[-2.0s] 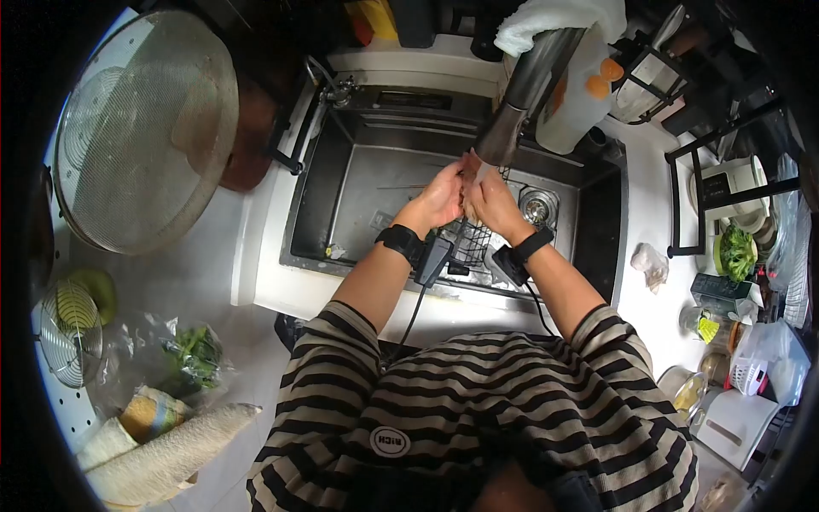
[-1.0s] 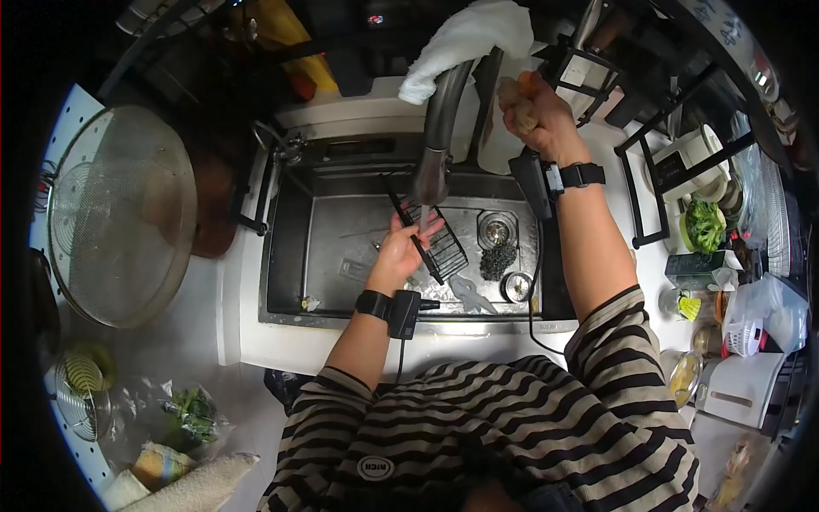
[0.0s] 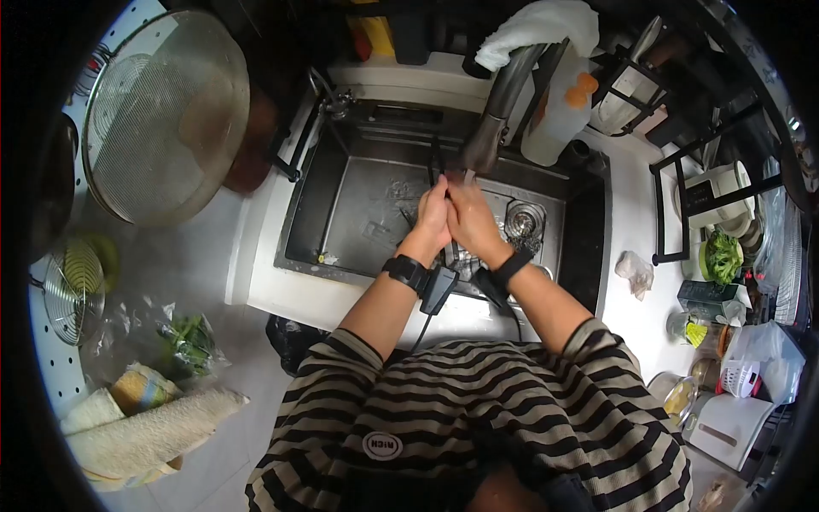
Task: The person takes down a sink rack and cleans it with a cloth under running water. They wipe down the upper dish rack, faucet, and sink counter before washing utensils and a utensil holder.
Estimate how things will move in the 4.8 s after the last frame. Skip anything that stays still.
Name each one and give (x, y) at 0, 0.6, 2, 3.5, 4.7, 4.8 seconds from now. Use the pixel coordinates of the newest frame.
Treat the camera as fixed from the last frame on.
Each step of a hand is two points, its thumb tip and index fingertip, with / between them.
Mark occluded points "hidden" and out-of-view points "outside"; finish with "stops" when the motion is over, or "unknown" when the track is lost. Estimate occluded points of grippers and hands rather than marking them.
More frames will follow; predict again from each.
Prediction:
black wire sink rack: (454, 224) (466, 236) (443, 223) (449, 221) stops
tan scrubbing cloth: (516, 141) (455, 183) hidden (462, 204) (462, 172) hidden
left hand: (437, 173)/(460, 181) (461, 206)/(469, 200) (448, 192)/(455, 198) (426, 175)/(441, 184) (465, 216)/(432, 195) (463, 219)/(431, 194)
right hand: (451, 202)/(446, 183) (469, 192)/(470, 185) (474, 181)/(478, 181) (469, 206)/(472, 204) (469, 173)/(474, 173) (478, 167)/(481, 172)

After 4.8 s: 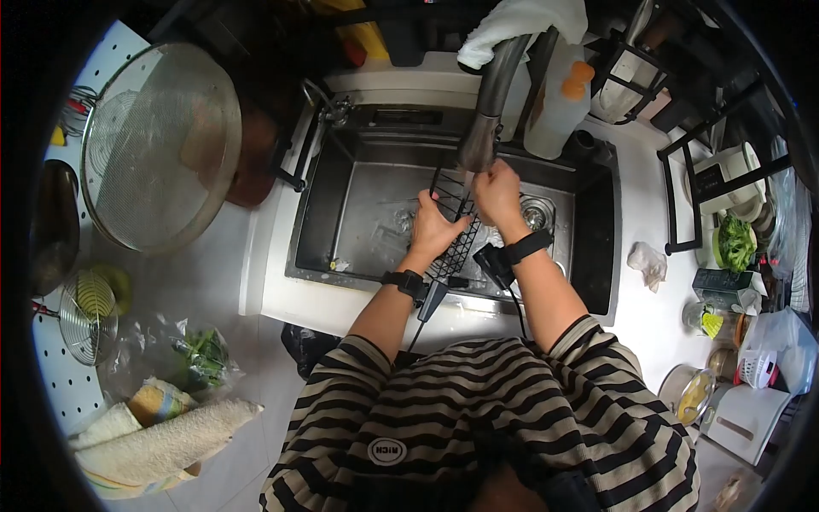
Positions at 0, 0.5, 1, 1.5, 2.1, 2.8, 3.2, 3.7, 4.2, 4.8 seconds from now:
black wire sink rack: (454, 228) (459, 229) (460, 210) (463, 210) (466, 242) (463, 221) (447, 218) (455, 227) (429, 203) (422, 198)
tan scrubbing cloth: hidden hidden hidden hidden (451, 158) (494, 224) (481, 190) (458, 134) (465, 213) (460, 209)
left hand: (468, 220)/(434, 196) (472, 227)/(446, 195) (456, 240)/(436, 203) (459, 237)/(435, 207) (454, 201)/(442, 199) (416, 176)/(441, 173) (450, 186)/(443, 199) (419, 198)/(437, 196) (404, 184)/(409, 189) (413, 187)/(426, 200)
right hand: (478, 166)/(482, 170) (459, 198)/(460, 189) (492, 164)/(498, 166) (486, 168)/(489, 164) (462, 179)/(456, 166) (491, 217)/(483, 216) (479, 205)/(474, 196) (467, 165)/(464, 137) (479, 229)/(471, 220) (474, 246)/(453, 222)

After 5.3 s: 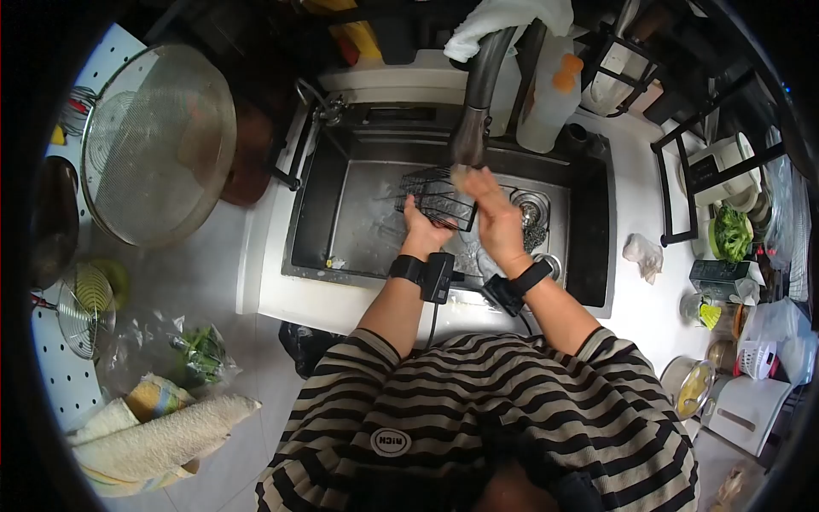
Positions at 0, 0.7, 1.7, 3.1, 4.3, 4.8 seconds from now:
black wire sink rack: (436, 200) (462, 208) (459, 196) (459, 203) (445, 232) (440, 223)
tan scrubbing cloth: (462, 177) (467, 221) (433, 228) (435, 241) (451, 198) (395, 167)
left hand: (408, 196)/(437, 192) (447, 192)/(445, 197) (428, 228)/(427, 198) (436, 228)/(431, 198) (443, 172)/(453, 173) (406, 190)/(411, 178)
right hand: (487, 203)/(473, 183) (471, 212)/(467, 212) (445, 213)/(447, 218) (445, 245)/(440, 240) (460, 196)/(453, 187) (513, 200)/(511, 191)

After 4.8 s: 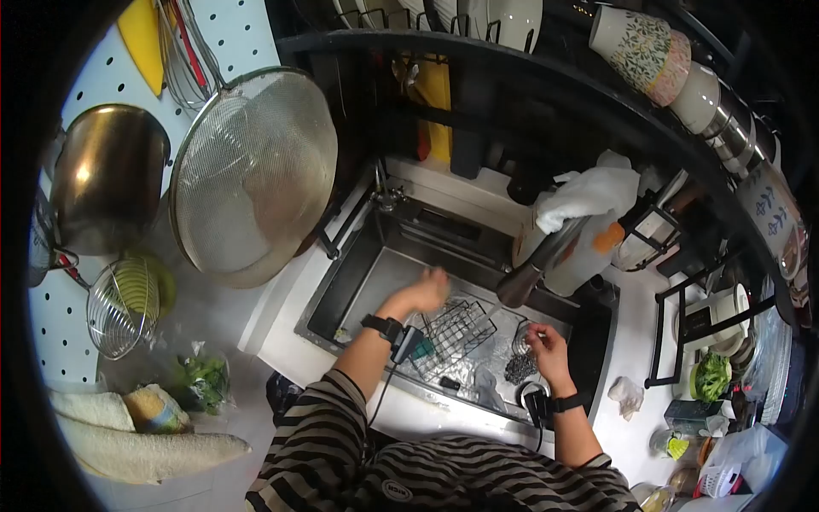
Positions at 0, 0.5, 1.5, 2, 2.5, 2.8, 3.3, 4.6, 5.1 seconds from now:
tan scrubbing cloth: (433, 275) hidden hidden hidden (454, 125) (490, 163) (476, 366) hidden hidden
small white wiping cloth: (485, 387) (485, 387) (485, 387) (485, 387) (485, 387) (485, 387) (485, 387) (489, 317) (469, 318)
left hand: (437, 300)/(444, 289) (447, 125)/(449, 102) (556, 156)/(565, 149) (558, 171)/(556, 165) (449, 116)/(449, 110) (481, 162)/(485, 156) (477, 355)/(477, 346) (480, 297)/(497, 302) (476, 287)/(477, 307)
right hand: (530, 337)/(530, 328) (544, 342)/(540, 336) (566, 175)/(567, 159) (552, 236)/(554, 219) (588, 252)/(584, 234) (581, 294)/(576, 282) (513, 371)/(509, 365) (493, 313)/(493, 303) (505, 303)/(503, 300)

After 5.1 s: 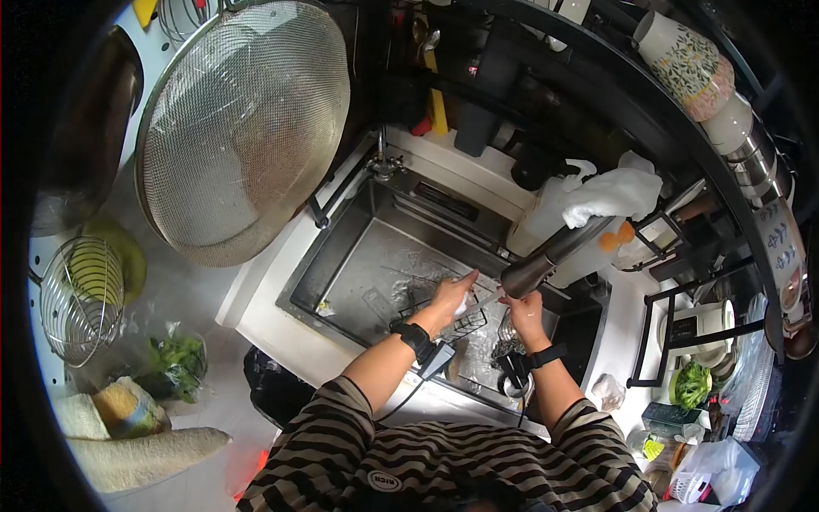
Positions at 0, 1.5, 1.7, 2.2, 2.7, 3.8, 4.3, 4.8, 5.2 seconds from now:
small white wiping cloth: (463, 302) (468, 80) (475, 88) (485, 98) hidden (497, 154) (496, 154) stops
left hand: (474, 271)/(473, 292) (453, 88)/(453, 67) (468, 95)/(465, 71) (499, 122)/(497, 101) (563, 161)/(575, 147) (494, 165)/(489, 146) (506, 164)/(519, 154) (495, 175)/(499, 165) (498, 168)/(495, 153)
right hand: (503, 290)/(500, 287) (478, 107)/(474, 87) (485, 111)/(479, 90) (533, 141)/(534, 117) (535, 160)/(539, 129) (517, 211)/(513, 183) (513, 234)/(500, 218) (507, 245)/(493, 228) (514, 252)/(501, 236)

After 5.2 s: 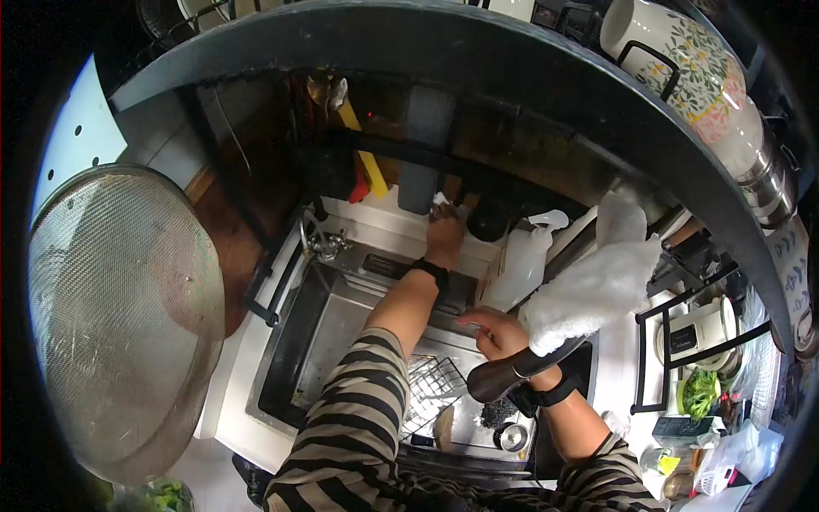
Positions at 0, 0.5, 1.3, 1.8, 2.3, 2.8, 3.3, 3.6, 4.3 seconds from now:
small white wiping cloth: (442, 202) (384, 208) (387, 187) (374, 192) (372, 191) (405, 208) (445, 230) (483, 262) hidden
left hand: (452, 222)/(446, 204) (381, 224)/(385, 207) (387, 205)/(383, 203) (375, 202)/(375, 205) (373, 202)/(364, 191) (369, 207)/(364, 205) (447, 252)/(447, 242) (474, 276)/(480, 267) (458, 279)/(461, 272)
right hand: (481, 336)/(463, 322) (485, 332)/(468, 320) (493, 335)/(476, 325) (504, 342)/(490, 333) (508, 345)/(494, 337) (494, 354)/(481, 343) (489, 353)/(477, 345) (499, 358)/(489, 345) (478, 320)/(477, 294)

